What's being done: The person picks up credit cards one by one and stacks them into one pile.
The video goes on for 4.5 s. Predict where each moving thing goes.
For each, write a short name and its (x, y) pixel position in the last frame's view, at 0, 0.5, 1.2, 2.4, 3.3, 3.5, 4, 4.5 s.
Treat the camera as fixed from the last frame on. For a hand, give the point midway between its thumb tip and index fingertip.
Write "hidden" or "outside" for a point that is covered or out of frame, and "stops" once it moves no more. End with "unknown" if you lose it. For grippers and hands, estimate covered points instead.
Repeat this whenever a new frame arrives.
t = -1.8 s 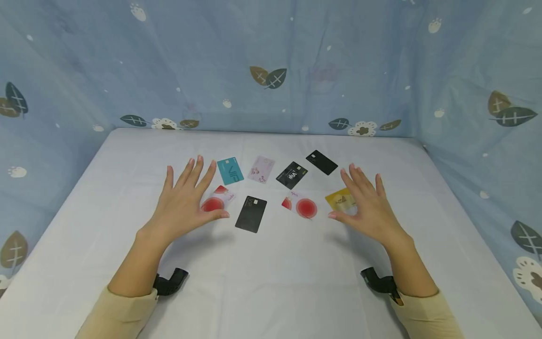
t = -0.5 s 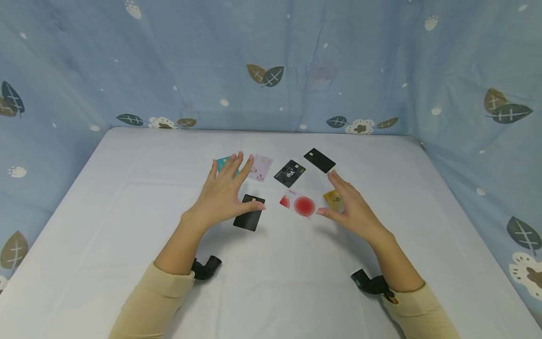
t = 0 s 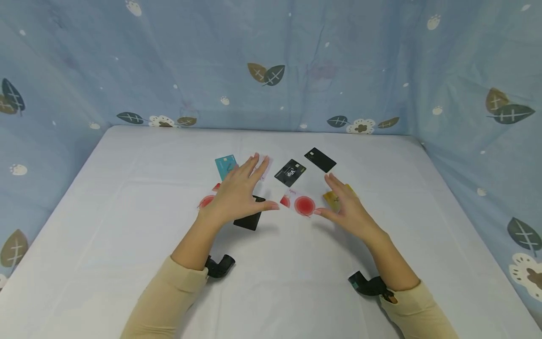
white card with red circle: (297, 202) (297, 202) (297, 202) (298, 204) (297, 211) (296, 213) (295, 217) (291, 224)
left hand: (270, 183) (283, 184) (296, 199) (290, 201) (284, 212) (284, 214) (281, 218) (276, 225)
right hand: (319, 195) (314, 198) (309, 206) (308, 211) (309, 215) (309, 216) (307, 220) (301, 225)

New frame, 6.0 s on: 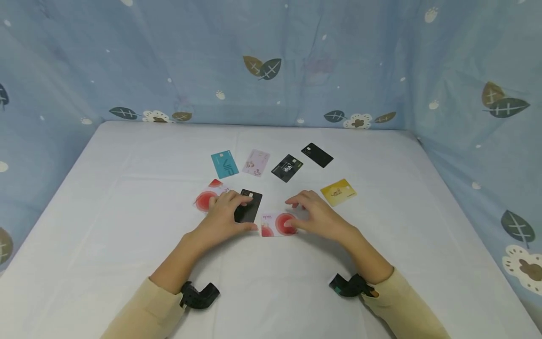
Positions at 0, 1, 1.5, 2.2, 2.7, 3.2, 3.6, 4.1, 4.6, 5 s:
black card with chip: (247, 207) (247, 213) (247, 211) (243, 208) (243, 203) (248, 197) stops
left hand: (252, 215) (238, 210) (236, 211) (230, 207) (230, 204) (229, 200) (229, 200) (228, 193) (233, 194) (235, 196)
right hand: (285, 216) (255, 206) (256, 209) (246, 209) (249, 204) (258, 196) (254, 202) stops

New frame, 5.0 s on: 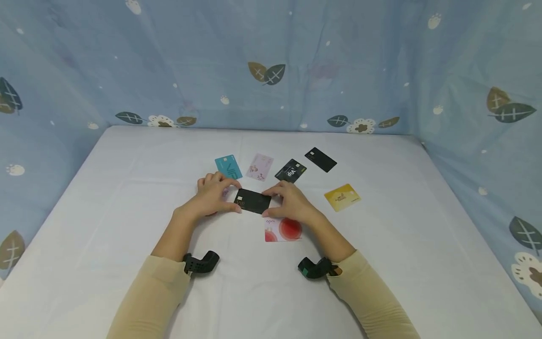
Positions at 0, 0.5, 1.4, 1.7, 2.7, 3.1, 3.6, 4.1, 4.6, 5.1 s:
black card with chip: (252, 202) (251, 199) (252, 196) (253, 196) (254, 194) (257, 194) (264, 197) (270, 203) (274, 209) (278, 216)
left hand: (238, 200) (237, 201) (239, 199) (241, 200) (242, 197) (244, 197) (251, 199) (257, 206) (260, 213) (265, 219)
right hand: (261, 206) (262, 202) (262, 199) (263, 198) (264, 197) (266, 196) (275, 199) (282, 206) (285, 212) (290, 219)

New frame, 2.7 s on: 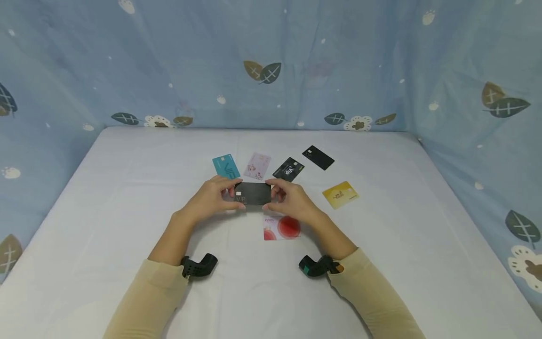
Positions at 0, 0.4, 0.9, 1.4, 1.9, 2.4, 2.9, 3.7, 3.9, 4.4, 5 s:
black card with chip: (252, 193) (255, 193) (262, 196) (268, 202) (272, 207) (275, 214) (278, 221) (279, 227) stops
left hand: (240, 196) (242, 196) (249, 198) (255, 205) (258, 212) (263, 218) (264, 226) stops
right hand: (262, 196) (264, 195) (273, 198) (280, 204) (284, 211) (288, 217) (291, 224) (291, 230) stops

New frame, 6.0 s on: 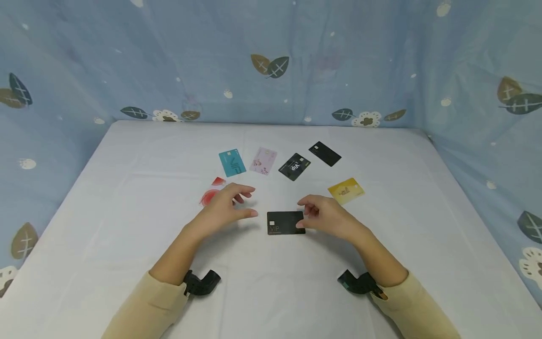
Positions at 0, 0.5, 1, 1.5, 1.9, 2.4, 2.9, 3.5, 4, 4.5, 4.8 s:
left hand: (253, 202) (232, 194) (217, 191) (201, 191) (202, 195) (209, 199) stops
right hand: (295, 217) (282, 209) (263, 198) (241, 198) (228, 203) (224, 203) (222, 203) (223, 201) (223, 203) (221, 206) (220, 207)

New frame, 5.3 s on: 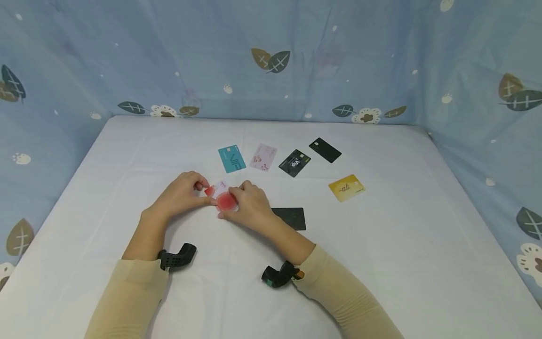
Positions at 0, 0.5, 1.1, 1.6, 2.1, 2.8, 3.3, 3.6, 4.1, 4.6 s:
white card with red circle: (222, 198) (220, 199) (222, 203) (221, 202) (222, 200) (222, 191) (227, 186) (228, 189) (231, 192) (236, 192)
left hand: (208, 197) (211, 195) (209, 203) (209, 202) (211, 201) (211, 195) (214, 192) (214, 193) (217, 198) (221, 196)
right hand: (221, 203) (221, 203) (227, 206) (230, 206) (230, 203) (230, 195) (235, 189) (235, 192) (240, 197) (245, 196)

